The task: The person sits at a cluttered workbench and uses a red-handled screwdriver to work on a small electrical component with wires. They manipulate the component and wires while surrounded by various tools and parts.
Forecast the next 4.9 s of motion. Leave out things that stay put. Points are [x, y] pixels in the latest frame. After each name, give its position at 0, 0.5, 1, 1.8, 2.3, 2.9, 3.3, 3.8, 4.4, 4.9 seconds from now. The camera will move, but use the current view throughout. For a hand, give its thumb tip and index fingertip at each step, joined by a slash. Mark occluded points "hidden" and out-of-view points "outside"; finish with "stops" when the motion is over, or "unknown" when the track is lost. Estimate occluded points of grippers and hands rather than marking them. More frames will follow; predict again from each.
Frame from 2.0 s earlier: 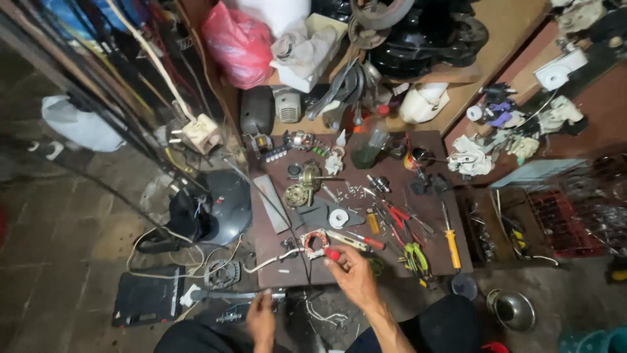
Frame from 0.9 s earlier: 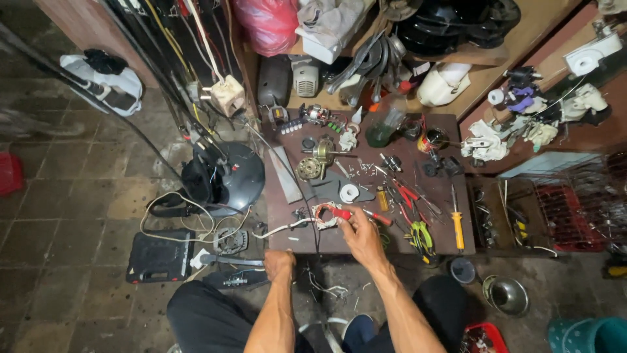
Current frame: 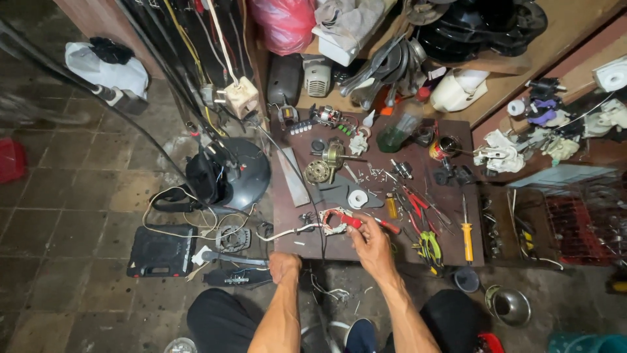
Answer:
red-handled screwdriver: [350, 221] [352, 217] [350, 206] [352, 203] [346, 205] [351, 209] [348, 213] stops
right hand: [351, 231]/[353, 218] [350, 223]/[351, 211] [348, 216]/[348, 205] [351, 210]/[350, 199] [345, 212]/[344, 200] [351, 215]/[351, 204] [346, 224]/[346, 213] stops

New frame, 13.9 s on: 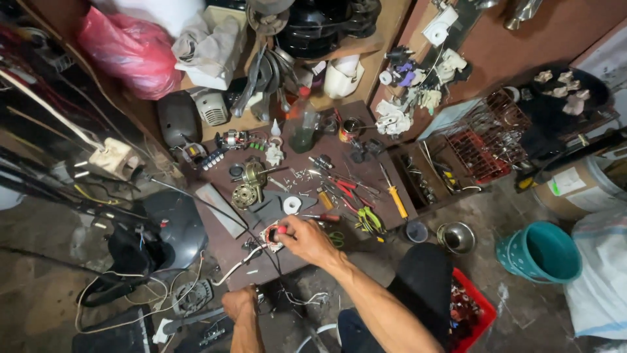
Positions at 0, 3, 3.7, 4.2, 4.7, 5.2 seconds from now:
red-handled screwdriver: [281, 229] [281, 235] [289, 241] [290, 235] [290, 239] [286, 240]
right hand: [278, 237]/[280, 228] [276, 240]/[281, 231] [282, 246]/[287, 238] [285, 240]/[291, 232] [285, 247]/[291, 238] [280, 247]/[286, 240]

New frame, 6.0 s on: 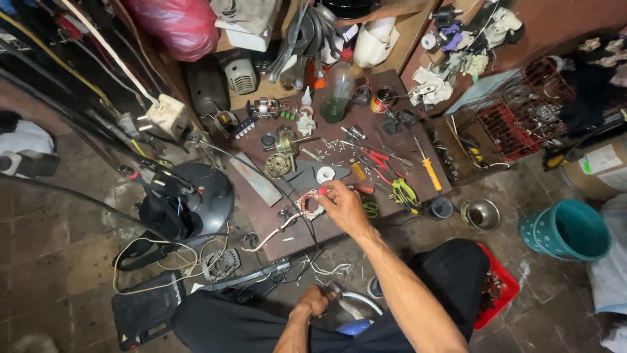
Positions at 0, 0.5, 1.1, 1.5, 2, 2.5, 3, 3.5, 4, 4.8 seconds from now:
grey rectangular sharpening stone: [256, 178] [256, 178] [256, 178] [256, 178] [256, 178] [255, 177] [245, 168] stops
left hand: [336, 293]/[327, 304] [335, 292]/[329, 300] [334, 292]/[329, 298] [334, 291]/[329, 296] [274, 264]/[274, 273] [275, 205]/[270, 194] [257, 199]/[257, 193] [266, 250]/[263, 246] [285, 286]/[276, 288] [287, 290]/[276, 289]
right hand: [317, 197]/[320, 190] [317, 197]/[321, 188] [319, 208]/[322, 197] [316, 200]/[320, 192] [324, 202]/[327, 193] [330, 205]/[332, 194] [330, 204]/[332, 194] [318, 199]/[321, 191] stops

